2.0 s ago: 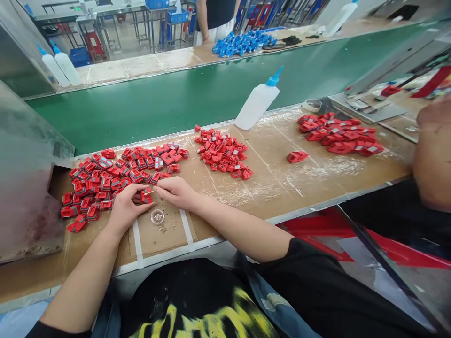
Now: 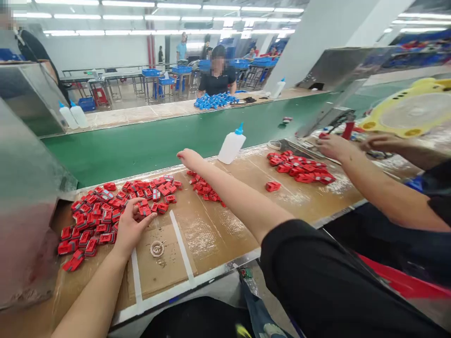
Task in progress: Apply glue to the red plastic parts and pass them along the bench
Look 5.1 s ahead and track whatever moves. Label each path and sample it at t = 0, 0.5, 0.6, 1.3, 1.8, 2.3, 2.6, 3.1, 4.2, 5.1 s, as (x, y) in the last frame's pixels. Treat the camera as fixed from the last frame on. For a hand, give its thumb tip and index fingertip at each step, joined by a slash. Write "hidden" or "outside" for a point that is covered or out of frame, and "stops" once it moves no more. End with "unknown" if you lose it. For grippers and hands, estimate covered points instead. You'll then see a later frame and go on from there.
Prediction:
red plastic base with dark trim: (144, 212) (151, 215) (151, 215) (154, 212) (161, 216) (269, 203) (283, 197) stops
red plastic cap with grey patch: (180, 156) (152, 209) (152, 210) (154, 207) (161, 213) (241, 200) (282, 194) stops
red plastic base with dark trim: hidden hidden hidden hidden hidden (163, 208) (146, 212) (144, 228) (142, 225) (140, 209)
left hand: (156, 212)/(146, 200) (163, 220)/(154, 206) (163, 220)/(154, 205) (157, 210)/(153, 199) (165, 219)/(163, 209) (163, 215)/(166, 206) (153, 220)/(145, 207) (155, 237)/(146, 220) (152, 232)/(141, 215) (145, 213)/(143, 198)
right hand: (182, 162)/(180, 159) (158, 214)/(147, 207) (159, 214)/(147, 207) (160, 215)/(151, 194) (162, 226)/(153, 210) (245, 205)/(256, 194) (160, 245)/(173, 241) (159, 245)/(169, 242) (158, 235)/(167, 238) (158, 190)/(155, 192)

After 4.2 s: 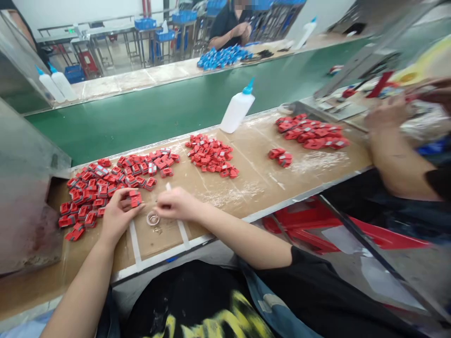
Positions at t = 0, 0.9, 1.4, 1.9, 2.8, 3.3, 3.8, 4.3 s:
thin wooden glue stick: (154, 210) (153, 219) (153, 219) (153, 219) (153, 219) (153, 219) (153, 217) (143, 197)
red plastic base with dark trim: (134, 200) (131, 186) (136, 193) (143, 195) (156, 199) (275, 167) stops
red plastic cap with grey patch: hidden (145, 173) (144, 181) (144, 190) (155, 196) (275, 163) stops
red plastic base with dark trim: hidden hidden hidden hidden hidden hidden (125, 204) (137, 204)
left hand: (145, 206)/(134, 191) (136, 188)/(134, 175) (127, 187)/(143, 187) (135, 186)/(149, 190) (153, 203)/(149, 185) (167, 175)/(171, 172) (121, 198)/(126, 189) (145, 209)/(140, 195)
right hand: (151, 209)/(161, 211) (148, 164)/(146, 168) unknown

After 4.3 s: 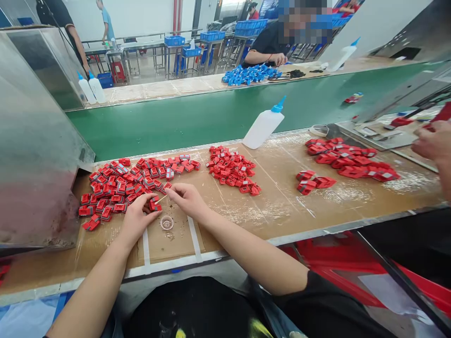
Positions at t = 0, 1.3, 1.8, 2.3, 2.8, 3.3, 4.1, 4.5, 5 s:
thin wooden glue stick: (161, 198) hidden (170, 221) stops
red plastic base with dark trim: (154, 205) (156, 189) (164, 196) (164, 196) (164, 191) (168, 198) (166, 200) (169, 197) (237, 216)
red plastic cap with grey patch: hidden hidden hidden (165, 191) (164, 187) (168, 195) (166, 197) (169, 194) (238, 213)
left hand: (161, 211)/(158, 196) (166, 194)/(159, 180) (169, 208)/(165, 188) (168, 198)/(165, 183) (172, 197)/(169, 186) (175, 200)/(173, 189) (172, 201)/(172, 189) (179, 201)/(174, 196) (172, 201)/(171, 185)

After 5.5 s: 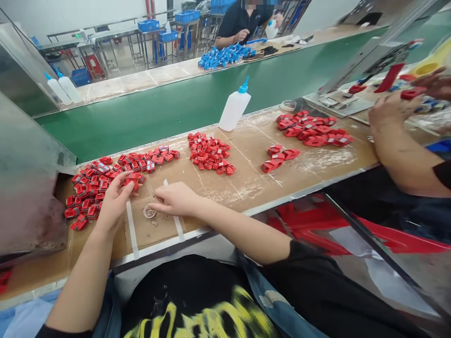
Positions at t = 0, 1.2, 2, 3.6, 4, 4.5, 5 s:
thin wooden glue stick: (151, 209) (146, 195) (150, 198) hidden (151, 210) stops
red plastic base with dark trim: (132, 184) (140, 200) (136, 198) (144, 182) (139, 183) (143, 182) (142, 187)
left hand: (136, 183)/(135, 171) (145, 206)/(140, 194) (143, 204)/(138, 191) (151, 187)/(145, 175) (149, 189)/(144, 176) (146, 186)/(144, 170) (147, 188)/(149, 180)
right hand: (152, 205)/(165, 204) (144, 188)/(158, 194) (149, 194)/(164, 199) (185, 159)/(181, 162) (144, 181)/(139, 179) (147, 183)/(142, 178) (148, 192)/(138, 187)

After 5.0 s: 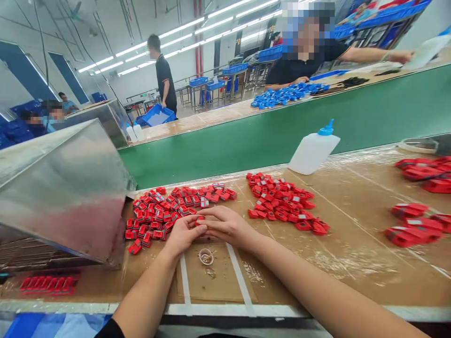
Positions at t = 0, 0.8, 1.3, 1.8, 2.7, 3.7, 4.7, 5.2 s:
thin wooden glue stick: (208, 255) (208, 255) (208, 255) (208, 255) (209, 253) (207, 226) (208, 223) (212, 234)
red plastic base with dark trim: (199, 224) (203, 224) (368, 250) (393, 247) stops
red plastic cap with grey patch: (200, 221) (203, 221) (371, 247) (392, 242) stops
left hand: (208, 228)/(207, 218) (211, 229)/(196, 216) (223, 217)/(220, 210) (243, 188)/(244, 182) (204, 237)/(202, 220) (207, 239)/(204, 222) stops
right hand: (207, 232)/(197, 224) (207, 237)/(199, 218) (362, 253)/(370, 246) (248, 196)/(242, 202) (213, 253)/(226, 256) (210, 224)/(227, 231) (211, 223)/(229, 231) (213, 229)/(231, 236)

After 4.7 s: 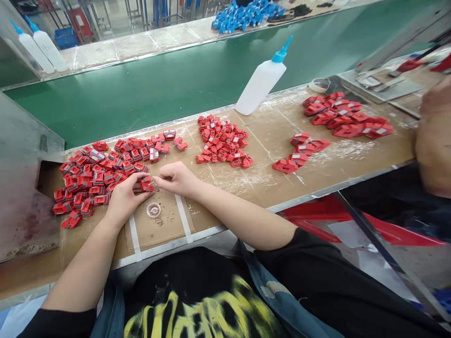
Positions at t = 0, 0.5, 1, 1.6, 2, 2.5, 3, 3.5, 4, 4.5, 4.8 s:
thin wooden glue stick: (152, 177) (155, 189) (154, 207) stops
red plastic base with dark trim: (146, 185) (145, 185) (137, 177) (149, 177) (149, 182) (151, 176) (159, 184) (155, 183) (151, 181) (267, 169) (267, 169)
red plastic cap with grey patch: hidden hidden hidden (151, 172) (150, 178) (151, 172) (159, 181) (155, 180) (150, 178) (267, 165) (267, 165)
left hand: (153, 193)/(150, 177) (153, 193)/(149, 176) (147, 185)/(138, 165) (159, 185)/(154, 165) (159, 188)/(159, 171) (158, 180)/(156, 168) (164, 188)/(160, 170) (145, 172)/(150, 171) (156, 184)/(160, 171) (158, 185)/(149, 174) (157, 187)/(151, 174)
right hand: (154, 177)/(172, 181) (155, 184)/(174, 187) (193, 157)/(201, 155) (161, 175)/(154, 169) (159, 181)/(146, 179) (156, 188)/(146, 157) (160, 192)/(146, 176) (203, 164)/(207, 152) (158, 183)/(148, 179) (158, 208)/(173, 204) (158, 207)/(176, 203)

